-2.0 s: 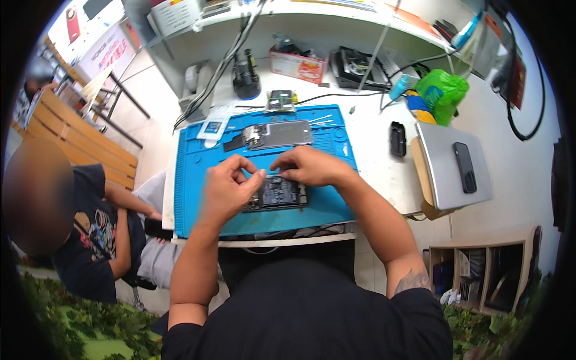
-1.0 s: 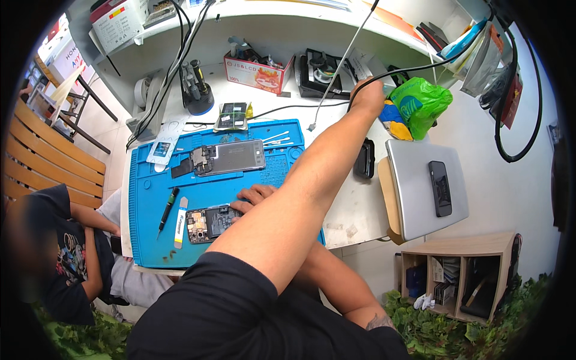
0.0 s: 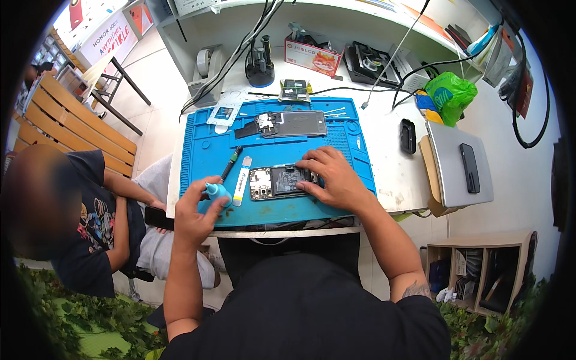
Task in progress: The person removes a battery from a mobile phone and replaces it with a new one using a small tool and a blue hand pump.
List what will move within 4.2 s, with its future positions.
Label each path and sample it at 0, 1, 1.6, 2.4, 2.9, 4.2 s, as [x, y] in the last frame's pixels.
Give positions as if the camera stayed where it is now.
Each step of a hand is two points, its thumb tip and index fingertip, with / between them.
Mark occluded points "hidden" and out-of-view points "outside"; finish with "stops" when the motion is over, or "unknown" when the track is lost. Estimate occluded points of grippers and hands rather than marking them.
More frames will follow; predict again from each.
blue squeeze bottle: [218, 193] [266, 161] [272, 158] [246, 162] [243, 162] [322, 69]
left hand: [223, 198]/[216, 178] [254, 174]/[262, 155] [256, 169]/[270, 151] [238, 175]/[247, 154] [235, 175]/[244, 155] [326, 83]/[318, 62]
right hand: [301, 187]/[301, 165] [301, 200]/[305, 163] stops

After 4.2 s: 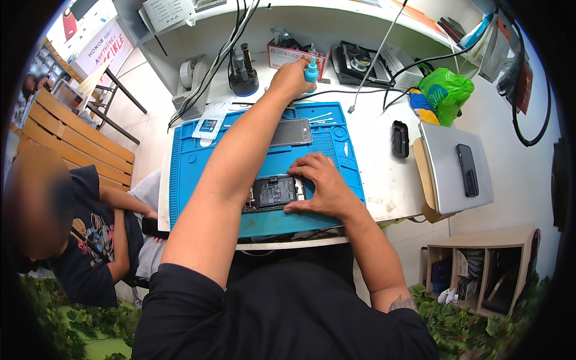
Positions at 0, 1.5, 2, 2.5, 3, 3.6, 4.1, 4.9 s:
opened phone body: [270, 193] [272, 189] [264, 168] [263, 165] [262, 168] [271, 173] [271, 172] [270, 177]
black phone battery: [275, 192] [275, 192] [266, 174] [263, 171] [265, 181] [274, 196] [277, 187] [273, 184]
flat white pry tool: hidden [229, 189] [226, 194] [223, 201] [218, 209] stops
left hand: [317, 88]/[308, 67] [236, 204]/[223, 201] [267, 185]/[253, 161] [263, 175]/[251, 145] [277, 177]/[256, 181] [284, 179]/[273, 185] [284, 176]/[277, 195] [278, 180]/[275, 195]
right hand: [290, 210]/[293, 173] [288, 174]/[288, 169] [289, 169]/[280, 160] [282, 157]/[269, 165] [279, 165]/[268, 167] [287, 157]/[266, 162] [287, 155]/[268, 184] [283, 157]/[266, 179]

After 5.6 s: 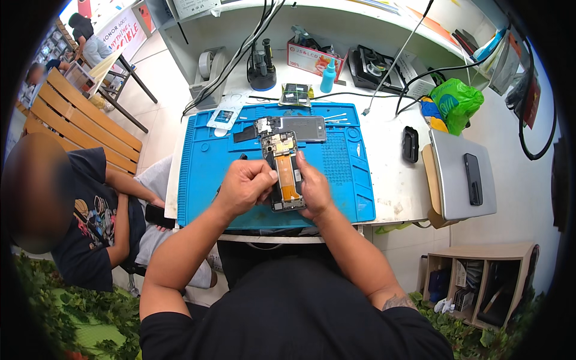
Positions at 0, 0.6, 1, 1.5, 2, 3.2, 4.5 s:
opened phone body: [284, 171] [295, 166] [298, 170] [298, 174] [297, 179] stops
black phone battery: [269, 175] [259, 173] [267, 178] [241, 177] [198, 177] [224, 177] [232, 190]
black and green screwdriver: [242, 157] [242, 157] [242, 157] [242, 157] [242, 157] hidden [220, 157]
flat white pry tool: [227, 200] [227, 200] [227, 200] [227, 200] [227, 200] [227, 200] [357, 154]
left hand: [272, 171]/[264, 188] [252, 173]/[240, 163] [268, 182]/[258, 166] [242, 174]/[241, 163] [203, 170]/[197, 162] [228, 172]/[220, 158] [224, 174]/[217, 156]
right hand: [302, 152]/[274, 157] [293, 159]/[286, 155] [293, 166]/[288, 158] [300, 171]/[302, 159] [303, 178]/[315, 152] [308, 174]/[321, 149] [359, 168]/[364, 167]

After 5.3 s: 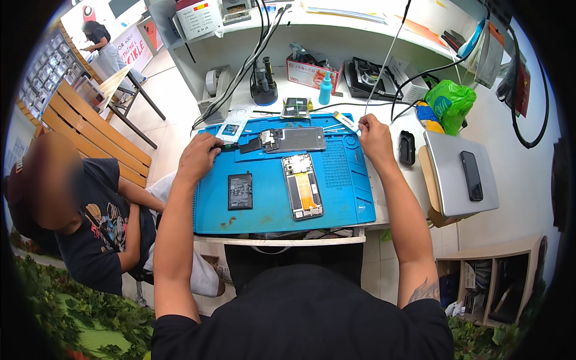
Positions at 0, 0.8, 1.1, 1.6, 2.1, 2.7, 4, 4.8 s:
black and green screwdriver: [226, 147] [213, 146] stops
black phone battery with white sticker: [296, 107] [303, 102] [305, 95] [208, 156] [257, 171] [262, 165] [271, 174] [307, 145]
clear plastic battery bag: [296, 108] [303, 103] [305, 98] [208, 157] [257, 172] [262, 166] [271, 175] [307, 145]
green rubber band: hidden hidden hidden [208, 158] [257, 173] [272, 174] [299, 143] [369, 138]
left hand: [219, 150]/[220, 144] [305, 112]/[286, 104] [305, 108]/[293, 104] [210, 163]/[207, 155] [257, 180]/[255, 168] [263, 171]/[261, 157] [271, 168]/[265, 147] [307, 142]/[294, 119]
right hand: [361, 124]/[361, 123] [347, 167]/[352, 160] [313, 189]/[323, 174] [312, 187]/[317, 178] [291, 178]/[292, 169] [285, 182]/[291, 180] [328, 142]/[323, 142] [320, 140]/[308, 139]

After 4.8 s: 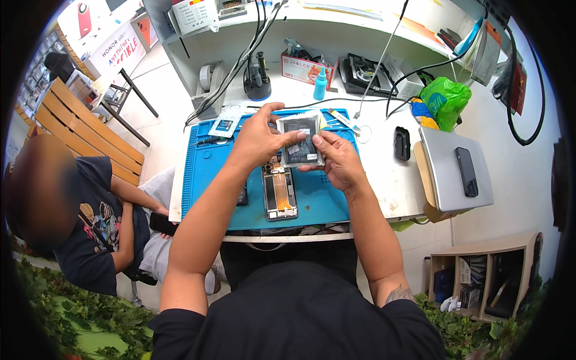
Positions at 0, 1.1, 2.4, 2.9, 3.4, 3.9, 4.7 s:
black phone battery with white sticker: [301, 140] [309, 102] [287, 159] [305, 155] [313, 165] [309, 155] [284, 111]
clear plastic battery bag: [301, 140] [309, 104] [290, 149] [304, 142] [310, 151] [304, 150] [278, 113]
black battery in clear sleeve: hidden [277, 86] [286, 97] stops
left hand: [301, 137]/[287, 115] [271, 83]/[263, 65] [281, 138]/[283, 117] [292, 145]/[278, 95] [296, 138]/[287, 127] [272, 130]/[269, 134] [242, 150]/[256, 132]
right hand: [314, 135]/[301, 134] [313, 100]/[318, 75] [297, 111]/[307, 124] [294, 129]/[300, 121] [312, 135]/[292, 124] [335, 107]/[286, 137] [307, 90]/[314, 88]

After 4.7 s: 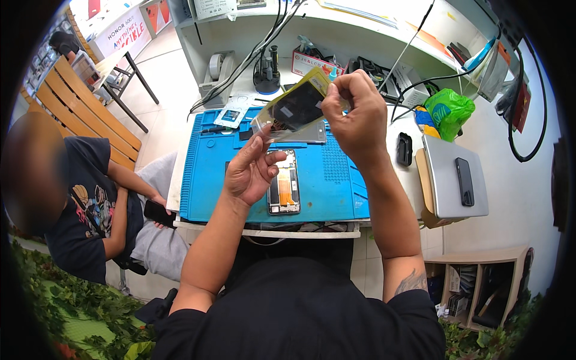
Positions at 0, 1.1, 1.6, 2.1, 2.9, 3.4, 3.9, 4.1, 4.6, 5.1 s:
black phone battery: [240, 179] [240, 179] [240, 179] [240, 179] [236, 178] [233, 176] [261, 166] [267, 168] stops
black phone battery with white sticker: [299, 105] [296, 126] [232, 146] [216, 168] [278, 182] [297, 174] stops
clear plastic battery bag: [293, 106] [313, 117] [372, 134] [375, 154] stops
left hand: [252, 140]/[267, 124] [266, 158]/[276, 138] [218, 150]/[207, 144] [211, 157]/[206, 141] [229, 200]/[233, 158] [228, 179]/[227, 151] [249, 157]/[258, 151] [244, 153]/[262, 153] [239, 149]/[264, 155] [237, 149]/[264, 156]
right hand: [326, 87]/[332, 86] [327, 115]/[321, 117] [380, 135]/[378, 131] [382, 148]/[407, 134] [288, 189]/[279, 194] [311, 180]/[302, 180] [307, 173]/[300, 162] [307, 173]/[299, 163] [325, 159]/[298, 161] [335, 155]/[299, 162]

